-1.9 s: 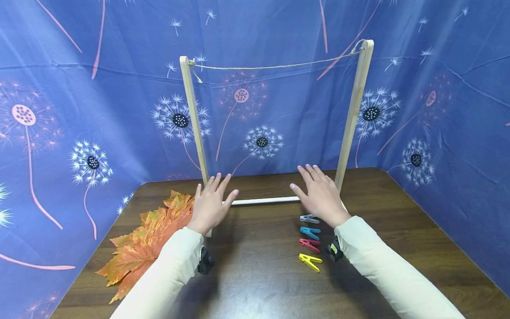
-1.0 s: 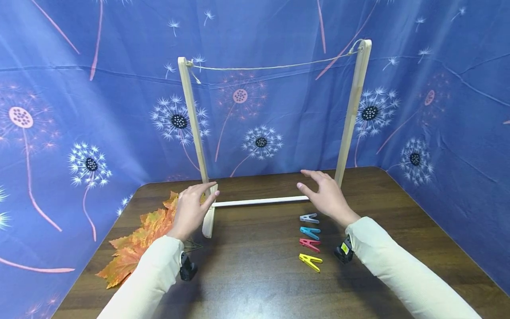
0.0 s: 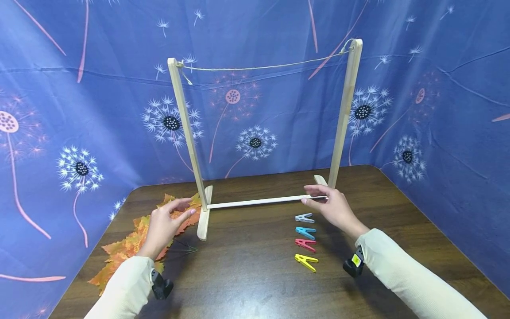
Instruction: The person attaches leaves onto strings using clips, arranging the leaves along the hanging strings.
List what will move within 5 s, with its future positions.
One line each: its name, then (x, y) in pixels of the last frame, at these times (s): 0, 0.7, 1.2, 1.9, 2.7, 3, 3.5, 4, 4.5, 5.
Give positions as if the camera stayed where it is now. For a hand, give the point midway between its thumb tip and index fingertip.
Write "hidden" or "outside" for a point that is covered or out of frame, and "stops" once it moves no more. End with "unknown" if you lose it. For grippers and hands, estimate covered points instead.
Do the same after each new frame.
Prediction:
yellow clothespin: (305, 261) (305, 261) (305, 261) (305, 261) (305, 261) (305, 260) (305, 260) (305, 260) (305, 259) (303, 245)
left hand: (196, 206) (192, 221) (190, 236) (190, 248) (189, 259) (188, 260) (187, 259) (187, 259) (187, 256) (188, 251)
right hand: (309, 195) (314, 211) (313, 226) (314, 244) (312, 263) (313, 266) (313, 270) (312, 270) (312, 267) (310, 252)

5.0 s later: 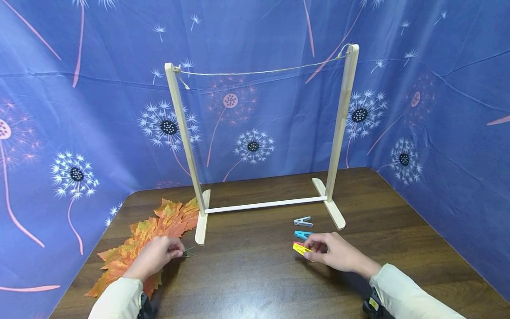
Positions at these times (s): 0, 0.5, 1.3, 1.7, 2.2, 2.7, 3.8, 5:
yellow clothespin: (302, 250) (300, 235) (295, 213) (294, 204) (290, 191) (283, 181) (268, 145) (244, 82)
orange maple leaf: (118, 276) (147, 276) (160, 263) (172, 254) (184, 242) (198, 224) (206, 189) (217, 154)
left hand: (186, 257) (185, 249) (195, 230) (203, 217) (210, 199) (213, 182) (212, 142) (218, 103)
right hand: (310, 256) (307, 239) (302, 217) (301, 207) (298, 192) (290, 179) (274, 142) (249, 77)

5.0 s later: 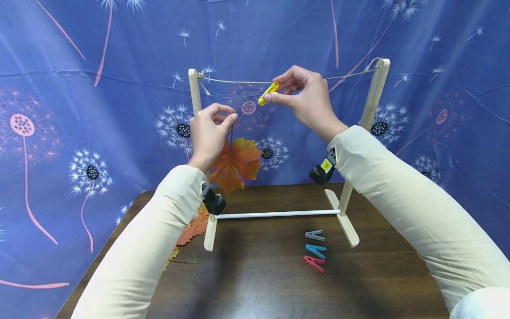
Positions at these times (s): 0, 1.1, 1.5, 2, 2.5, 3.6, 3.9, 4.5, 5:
yellow clothespin: (269, 93) (249, 74) (245, 76) (242, 78) (243, 78) (246, 90) stops
orange maple leaf: (235, 163) (243, 145) (242, 145) (240, 145) (238, 144) (239, 149) stops
left hand: (239, 111) (246, 93) (244, 94) (243, 94) (244, 96) (241, 104) (238, 108) (235, 123) (229, 142)
right hand: (273, 88) (256, 60) (253, 63) (250, 64) (250, 66) (261, 73) (267, 82) (274, 96) (281, 115)

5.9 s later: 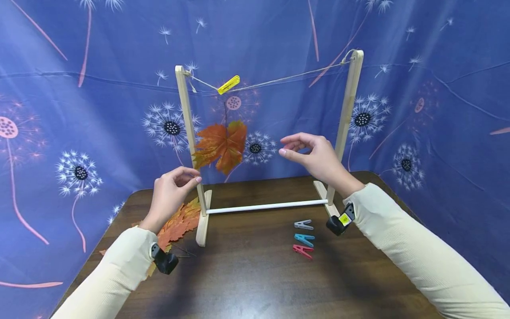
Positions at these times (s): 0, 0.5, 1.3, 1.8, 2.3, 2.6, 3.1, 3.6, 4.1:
left hand: (202, 177) (194, 198) (188, 220) (186, 235) (187, 245) (188, 249) (187, 256) (186, 260) (186, 261)
right hand: (286, 147) (296, 173) (312, 202) (317, 223) (315, 236) (313, 241) (312, 251) (311, 256) (311, 258)

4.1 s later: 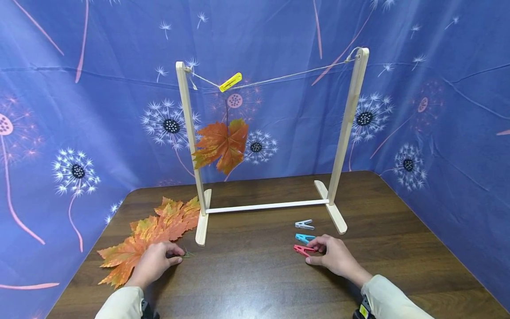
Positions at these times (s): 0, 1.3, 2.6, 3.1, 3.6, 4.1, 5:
red clothespin: (304, 251) (306, 247) (301, 223) (300, 218) (300, 212) (300, 203) (298, 180)
orange maple leaf: (125, 258) (124, 258) (139, 243) (155, 243) (161, 238) (168, 232) (180, 226)
left hand: (186, 261) (187, 254) (196, 227) (197, 216) (199, 202) (203, 193) (216, 180)
right hand: (312, 259) (313, 254) (310, 226) (309, 221) (310, 214) (309, 204) (307, 179)

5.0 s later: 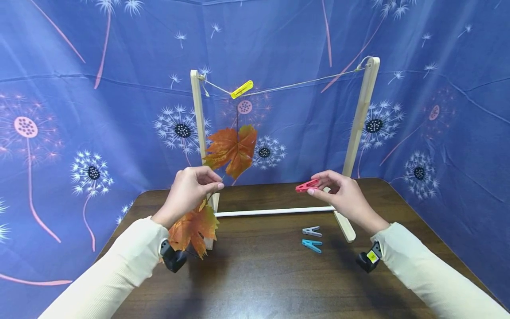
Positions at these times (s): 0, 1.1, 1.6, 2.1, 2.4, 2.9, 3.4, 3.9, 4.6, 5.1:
red clothespin: (307, 186) (305, 160) (305, 155) (305, 145) (308, 135) (305, 125) (304, 115) (303, 103) (298, 86) (291, 82)
orange maple leaf: (194, 229) (225, 207) (231, 195) (237, 188) (239, 182) (245, 175) (249, 172) (253, 169) (263, 164) (269, 156)
left hand: (226, 185) (244, 160) (246, 147) (248, 139) (248, 133) (252, 126) (257, 121) (262, 119) (270, 114) (277, 105)
right hand: (316, 186) (315, 159) (315, 154) (315, 143) (318, 133) (316, 121) (314, 112) (312, 98) (306, 81) (301, 74)

